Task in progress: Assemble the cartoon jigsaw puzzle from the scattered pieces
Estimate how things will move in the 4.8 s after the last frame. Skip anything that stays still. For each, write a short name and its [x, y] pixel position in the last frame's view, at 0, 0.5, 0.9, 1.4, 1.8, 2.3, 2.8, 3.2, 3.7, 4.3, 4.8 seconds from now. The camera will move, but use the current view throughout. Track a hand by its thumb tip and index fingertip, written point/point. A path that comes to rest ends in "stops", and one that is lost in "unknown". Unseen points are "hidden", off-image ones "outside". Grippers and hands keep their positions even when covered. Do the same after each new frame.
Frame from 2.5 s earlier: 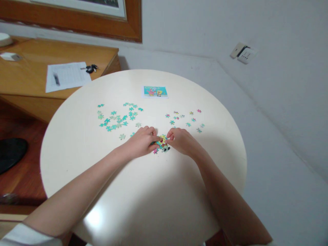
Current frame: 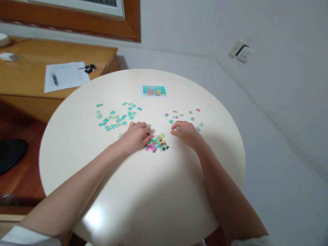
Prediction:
left hand: [152, 136]/[147, 140] [152, 137]/[147, 142] [153, 147]/[154, 144] [153, 143]/[163, 142] [148, 135]/[150, 140] [149, 139]/[148, 143] [149, 138]/[145, 143] [147, 139]/[139, 143] [147, 141]/[137, 144] [146, 142]/[138, 145] [147, 149]/[141, 145]

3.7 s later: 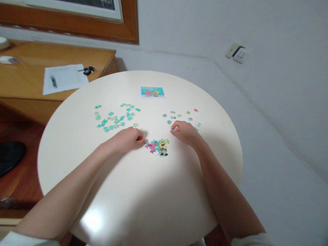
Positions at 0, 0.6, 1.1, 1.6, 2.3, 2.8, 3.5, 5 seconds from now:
left hand: [145, 141]/[135, 144] [145, 143]/[136, 146] [145, 149]/[139, 146] [144, 147]/[139, 146] [149, 150]/[155, 157] [151, 152]/[155, 159] stops
right hand: [173, 132]/[171, 131] [173, 131]/[172, 131] [173, 132]/[172, 131] [174, 131]/[172, 131] [174, 132]/[171, 131] [185, 122]/[181, 120] [183, 121]/[180, 116] [197, 120]/[191, 120]

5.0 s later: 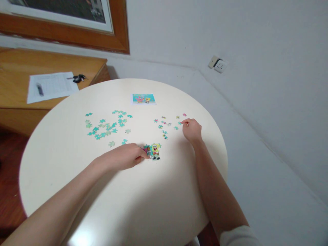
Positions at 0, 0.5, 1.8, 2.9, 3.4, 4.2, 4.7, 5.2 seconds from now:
right hand: [187, 124]/[181, 124] [198, 124]/[192, 119] [193, 124]/[188, 123] [182, 126]/[178, 126] [183, 126]/[178, 124] [171, 127]/[169, 124] stops

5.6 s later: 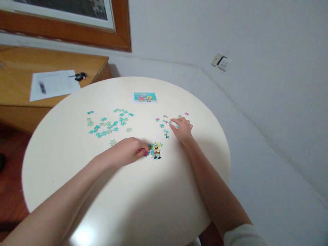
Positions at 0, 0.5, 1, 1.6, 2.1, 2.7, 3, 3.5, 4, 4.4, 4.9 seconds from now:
small pale blue jigsaw piece: [170, 123] [170, 123] [169, 123] [169, 124] [160, 130] [151, 155] [151, 156] stops
right hand: [171, 125]/[170, 120] [170, 124]/[170, 122] [169, 125]/[170, 122] [170, 124]/[170, 122] [159, 131]/[159, 130] [150, 157]/[151, 156] [150, 158]/[151, 158] [150, 158]/[150, 158] [150, 157]/[149, 157] [150, 157]/[150, 157] [151, 152]/[153, 151]

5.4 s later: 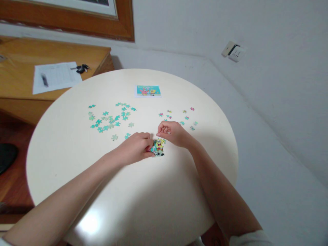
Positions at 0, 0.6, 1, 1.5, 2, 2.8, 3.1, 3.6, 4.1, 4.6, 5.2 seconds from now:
partly assembled cartoon jigsaw section: [155, 147] [155, 147] [155, 147] [155, 147] [154, 147] [157, 153] [157, 155] [154, 166] [153, 170] stops
small pale blue jigsaw piece: [154, 154] [154, 154] [154, 154] [154, 154] [155, 153] [158, 159] [158, 160] [155, 171] [153, 176] stops
left hand: [152, 155]/[146, 153] [152, 142]/[145, 147] [140, 140]/[139, 143] [140, 146]/[139, 144] [140, 145]/[137, 146] [144, 151]/[140, 151] [143, 154]/[141, 152] [137, 163]/[139, 161] [137, 163]/[138, 164] [136, 184]/[140, 169] [144, 193]/[146, 175]
right hand: [157, 135]/[160, 135] [163, 124]/[165, 125] [166, 128]/[165, 130] [168, 143]/[167, 140] [167, 142]/[167, 142] [171, 147]/[169, 147] [171, 148]/[169, 147] [170, 157]/[167, 157] [166, 161]/[165, 159] [173, 168]/[168, 158] [169, 180]/[160, 170]

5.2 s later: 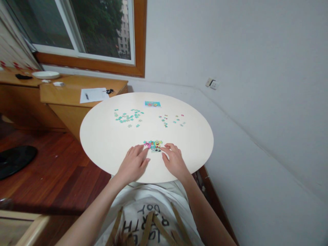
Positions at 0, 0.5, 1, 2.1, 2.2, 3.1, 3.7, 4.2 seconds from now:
left hand: [147, 158]/[149, 150] [149, 160]/[151, 149] [150, 161]/[153, 152] [153, 160]/[155, 151] [153, 160]/[155, 151] [153, 160]/[156, 152] [153, 160]/[156, 152] [150, 155]/[151, 147]
right hand: [164, 154]/[158, 149] [162, 153]/[159, 149] [161, 152]/[159, 149] [161, 152]/[161, 152] [161, 152]/[161, 151] [161, 148]/[160, 149] [161, 147]/[157, 150] [168, 139]/[166, 142]

